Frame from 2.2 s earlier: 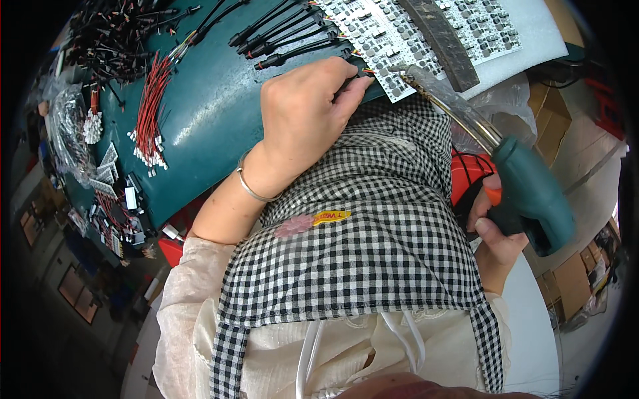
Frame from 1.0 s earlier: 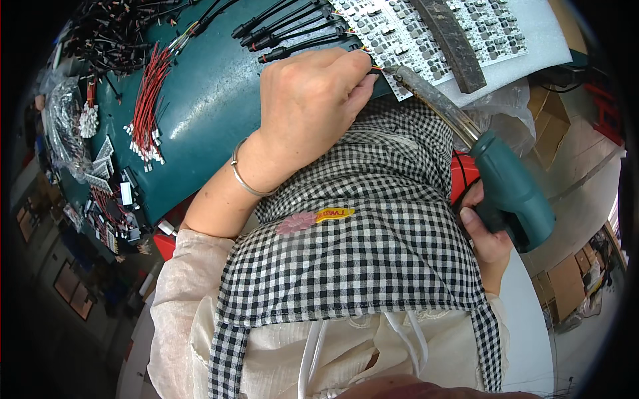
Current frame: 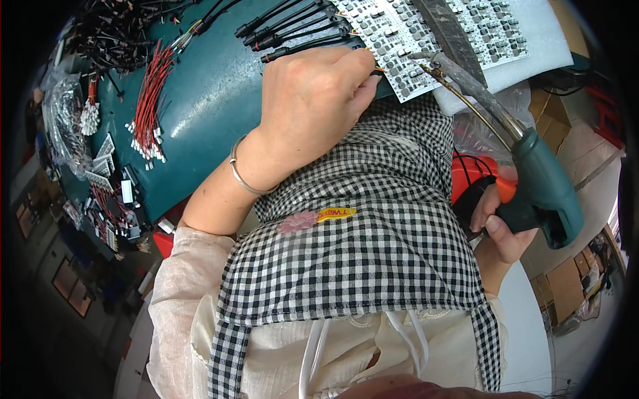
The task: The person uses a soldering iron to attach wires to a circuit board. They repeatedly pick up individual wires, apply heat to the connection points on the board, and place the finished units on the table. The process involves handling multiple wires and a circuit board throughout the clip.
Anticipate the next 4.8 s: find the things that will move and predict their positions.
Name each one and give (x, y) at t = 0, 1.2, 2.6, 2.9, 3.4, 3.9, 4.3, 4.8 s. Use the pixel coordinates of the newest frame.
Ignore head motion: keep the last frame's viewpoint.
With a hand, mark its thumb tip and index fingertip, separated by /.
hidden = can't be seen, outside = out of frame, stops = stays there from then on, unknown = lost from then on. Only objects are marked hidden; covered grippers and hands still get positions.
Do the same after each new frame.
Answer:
green soldering gun: (531, 158) (532, 162) (531, 166) (537, 159) (540, 153) (544, 159) (535, 169) (515, 166)
short black connector cable: hidden (369, 68) (355, 70) (357, 68) (359, 66) (360, 64) (356, 72) hidden
left hand: (366, 79)/(362, 71) (368, 74)/(355, 72) (371, 76)/(361, 63) (355, 71)/(380, 67) (363, 72)/(381, 68) (361, 72)/(384, 72) (368, 74)/(377, 64) (372, 77)/(377, 70)
right hand: (493, 215)/(508, 159) (493, 218)/(508, 162) (494, 219)/(508, 169) (500, 216)/(514, 162) (502, 211)/(514, 158) (501, 221)/(515, 163) (497, 225)/(508, 171) (481, 222)/(493, 175)

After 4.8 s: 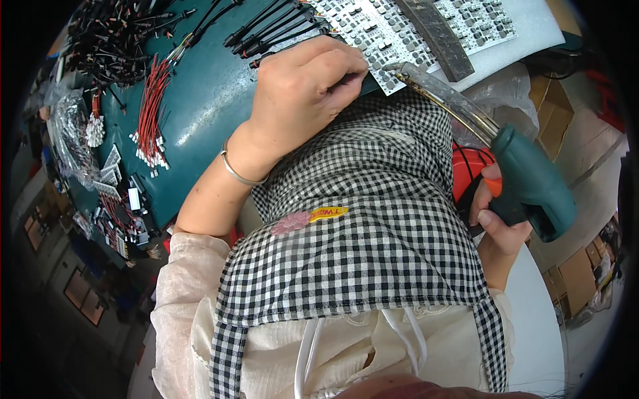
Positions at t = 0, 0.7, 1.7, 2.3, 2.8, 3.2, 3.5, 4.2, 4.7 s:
green soldering gun: (513, 152) (500, 146) (520, 149) (499, 146) (524, 145) (535, 133) (539, 135) (543, 100) (512, 61)
left hand: (357, 73)/(360, 65) (358, 73)/(361, 65) (358, 76)/(364, 69) (356, 75)/(361, 70) (356, 75)/(361, 70) (355, 74)/(360, 69) (354, 75)/(361, 71) (300, 104)/(300, 93) (173, 9)/(168, 4)
right hand: (480, 212)/(491, 163) (471, 207)/(483, 163) (482, 208)/(495, 153) (469, 208)/(481, 167) (488, 204)/(500, 152) (499, 208)/(506, 142) (503, 205)/(509, 140) (507, 163)/(527, 111) (472, 144)/(495, 79)

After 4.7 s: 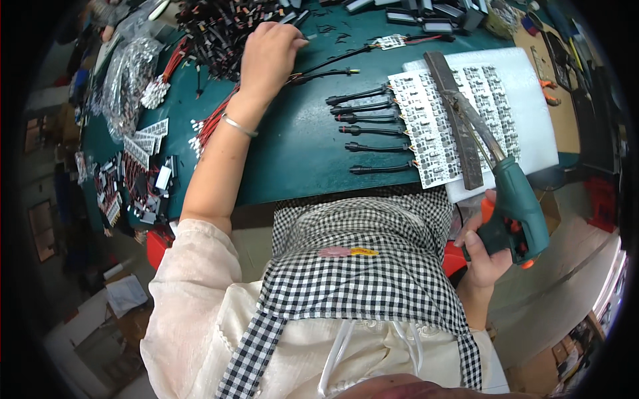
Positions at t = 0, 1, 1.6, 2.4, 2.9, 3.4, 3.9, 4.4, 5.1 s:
green soldering gun: (510, 182) (495, 157) (495, 159) (502, 158) (504, 167) (517, 187) (508, 171) (507, 170) (506, 177)
short black connector cable: hidden (434, 201) (431, 203) (434, 201) (435, 205) (429, 192) (436, 211) (434, 211) (434, 219)
left hand: (299, 39)/(299, 33) (433, 199)/(430, 208) (429, 208)/(425, 213) (433, 205)/(430, 213) (433, 204)/(430, 218) (430, 192)/(428, 207) (436, 208)/(430, 228) (436, 217)/(433, 220) (429, 228)/(430, 214)
right hand: (471, 230)/(496, 191) (445, 203)/(468, 167) (443, 207)/(469, 171) (447, 204)/(471, 171) (443, 210)/(472, 174) (451, 211)/(457, 210) (444, 213)/(473, 176) (442, 215)/(472, 175) (453, 219)/(477, 180)

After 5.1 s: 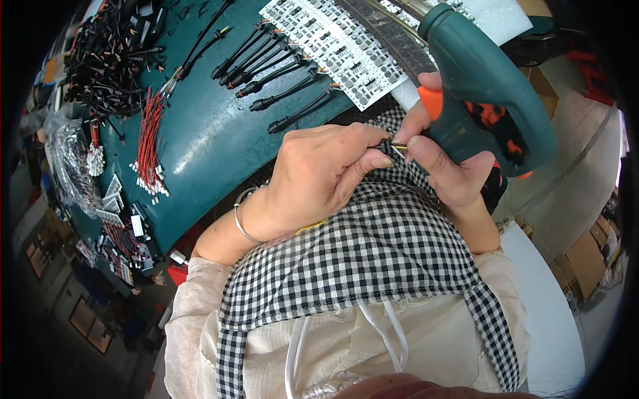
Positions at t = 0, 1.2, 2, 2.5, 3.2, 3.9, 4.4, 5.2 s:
green soldering gun: (463, 52) (526, 72) (508, 141) (491, 142) (480, 144) (481, 146) (511, 132) (502, 154)
short black connector cable: (384, 148) (349, 122) (340, 101) stops
left hand: (386, 161)/(379, 143) (356, 133)/(340, 122) (342, 111)/(329, 105) stops
right hand: (409, 139)/(424, 72) (490, 155)/(483, 78) (495, 213)/(489, 146) (478, 210)/(480, 154) (462, 210)/(479, 164) (460, 205)/(474, 167) (490, 205)/(491, 138) (482, 216)/(491, 157)

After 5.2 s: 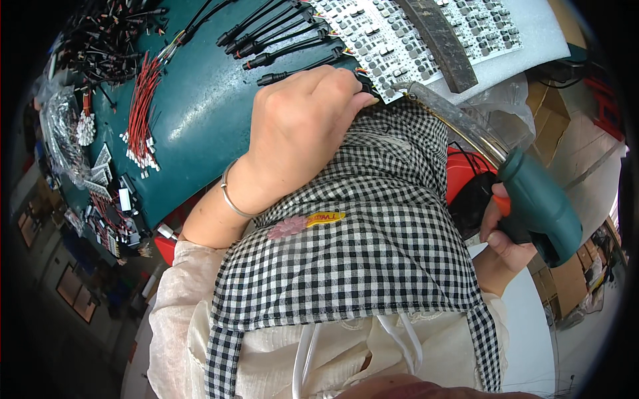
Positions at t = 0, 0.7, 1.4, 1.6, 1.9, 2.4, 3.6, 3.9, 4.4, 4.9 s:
green soldering gun: (521, 177) (517, 174) (502, 169) (502, 169) (531, 170) (497, 170) (538, 166) (537, 182) (531, 203) (520, 203)
right hand: (491, 235)/(509, 175) (485, 231)/(501, 178) (473, 220)/(493, 188) (476, 222)/(492, 196) (494, 236)/(505, 174) (472, 224)/(490, 190) (503, 234)/(515, 166) (499, 245)/(511, 179) (489, 250)/(506, 191) (478, 245)/(498, 196)

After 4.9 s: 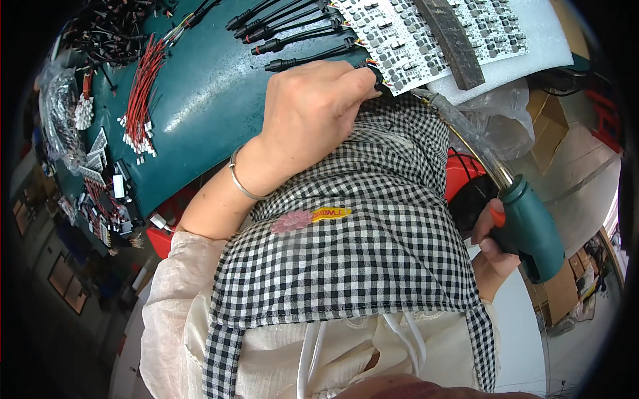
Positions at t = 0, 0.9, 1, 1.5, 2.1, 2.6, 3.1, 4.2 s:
green soldering gun: (520, 203) (500, 187) (496, 186) (496, 187) (529, 190) (529, 194) (516, 199) (484, 192)
short black connector cable: (378, 88) hidden hidden hidden hidden (375, 76) (365, 92) (366, 98)
left hand: (366, 91)/(363, 86) (346, 88)/(363, 85) (346, 88)/(363, 85) (344, 89)/(364, 87) (346, 90)/(364, 87) (376, 86)/(360, 83) (377, 89)/(365, 84) (381, 89)/(372, 83)
right hand: (478, 244)/(499, 196) (461, 230)/(479, 197) (458, 226)/(478, 196) (455, 224)/(475, 198) (487, 238)/(503, 181) (489, 241)/(507, 184) (477, 242)/(500, 191) (450, 215)/(463, 201)

